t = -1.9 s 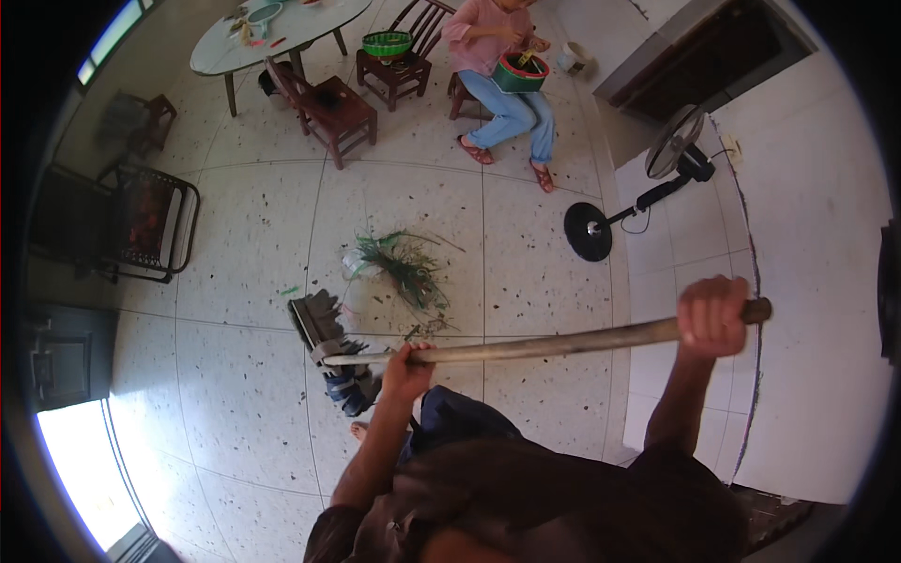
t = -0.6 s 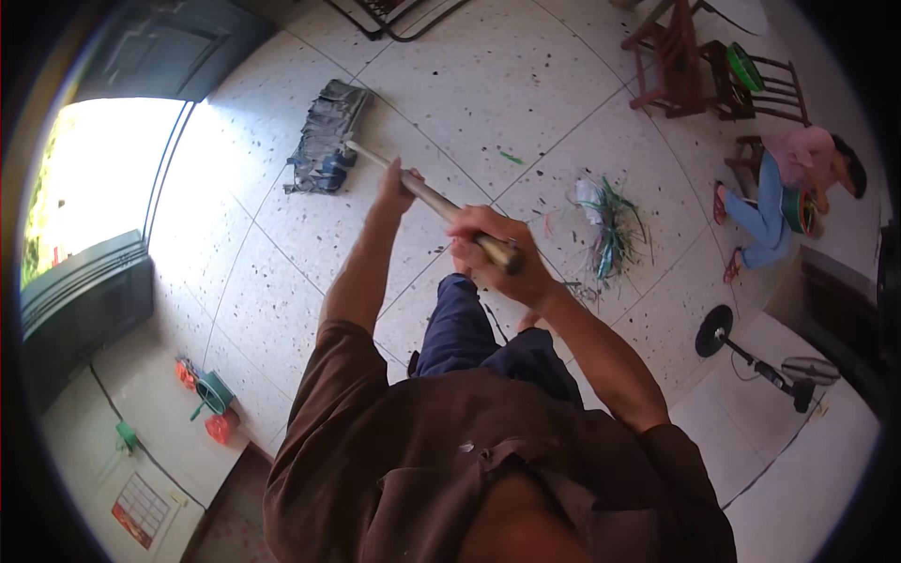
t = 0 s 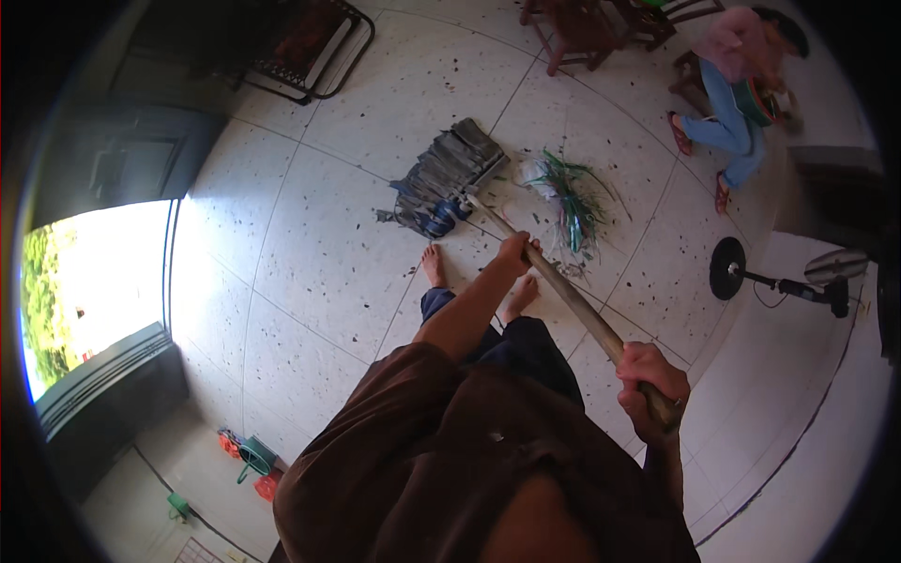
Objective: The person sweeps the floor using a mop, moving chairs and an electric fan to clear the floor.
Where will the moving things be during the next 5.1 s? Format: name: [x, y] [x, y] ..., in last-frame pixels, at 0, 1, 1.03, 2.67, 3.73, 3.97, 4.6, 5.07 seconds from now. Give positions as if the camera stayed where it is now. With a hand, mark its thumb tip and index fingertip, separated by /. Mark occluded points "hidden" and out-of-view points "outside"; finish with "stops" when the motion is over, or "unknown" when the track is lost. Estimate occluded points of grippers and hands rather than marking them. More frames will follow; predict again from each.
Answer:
wooden-handled rag mop: [498, 224] [537, 89] [530, 80] [590, 300] [462, 472] [448, 466] [557, 427] [594, 449]
left hand: [525, 230]/[526, 235] [516, 111]/[513, 116] [513, 103]/[510, 108] [582, 285]/[584, 306] [434, 402]/[435, 413] [424, 408]/[429, 412] [553, 361]/[554, 364] [610, 401]/[614, 402]
right hand: [621, 397]/[626, 375] [683, 328]/[687, 321] [655, 280]/[658, 274] [741, 544]/[737, 549] [697, 521]/[693, 522] [592, 519]/[593, 516] [664, 539]/[670, 535] [788, 490]/[789, 485]

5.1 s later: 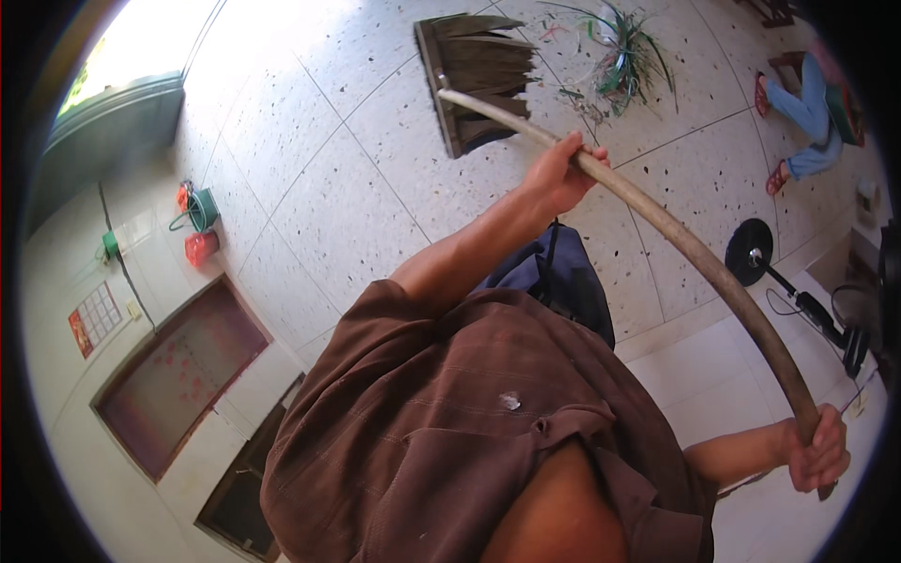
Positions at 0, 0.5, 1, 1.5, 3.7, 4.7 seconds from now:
wooden-handled rag mop: [518, 124] [411, 245] [531, 213] [638, 178] [641, 413] [645, 442]
left hand: [576, 133]/[581, 143] [434, 226]/[435, 229] [538, 203]/[542, 207] [670, 169]/[675, 177] [669, 400]/[664, 403] [662, 436]/[658, 436]
right hand: [817, 478]/[812, 475] [592, 355]/[589, 344] [721, 346]/[723, 341] unknown

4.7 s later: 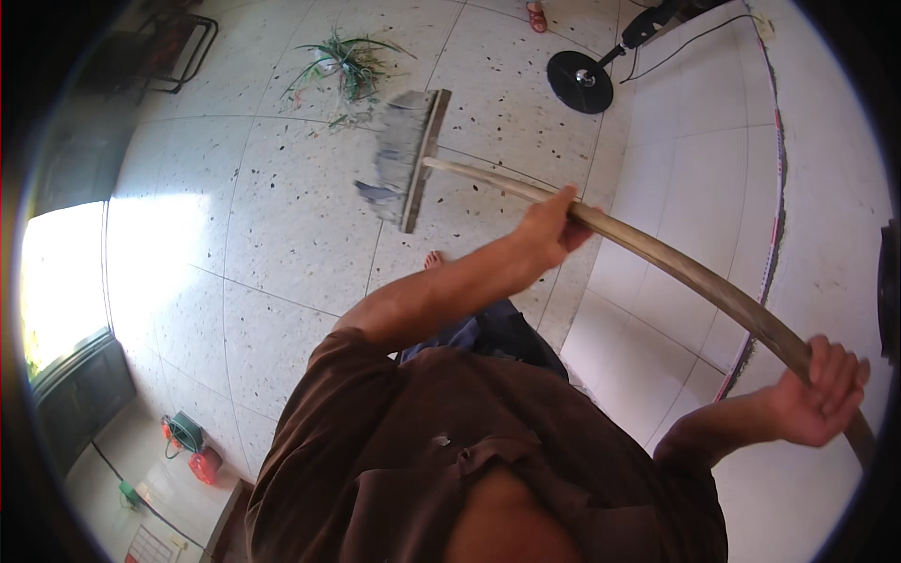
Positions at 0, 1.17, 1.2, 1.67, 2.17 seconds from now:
wooden-handled rag mop: [507, 183] [626, 262] [623, 260] [642, 273] [642, 284]
left hand: [569, 187]/[574, 198] [444, 258]/[448, 262] [431, 259]/[435, 263] [369, 294]/[372, 296] [386, 320]/[386, 321]
right hand: [856, 390]/[855, 385] [752, 299]/[749, 290] [748, 297]/[745, 287] [736, 305]/[734, 306] [643, 325]/[643, 329]

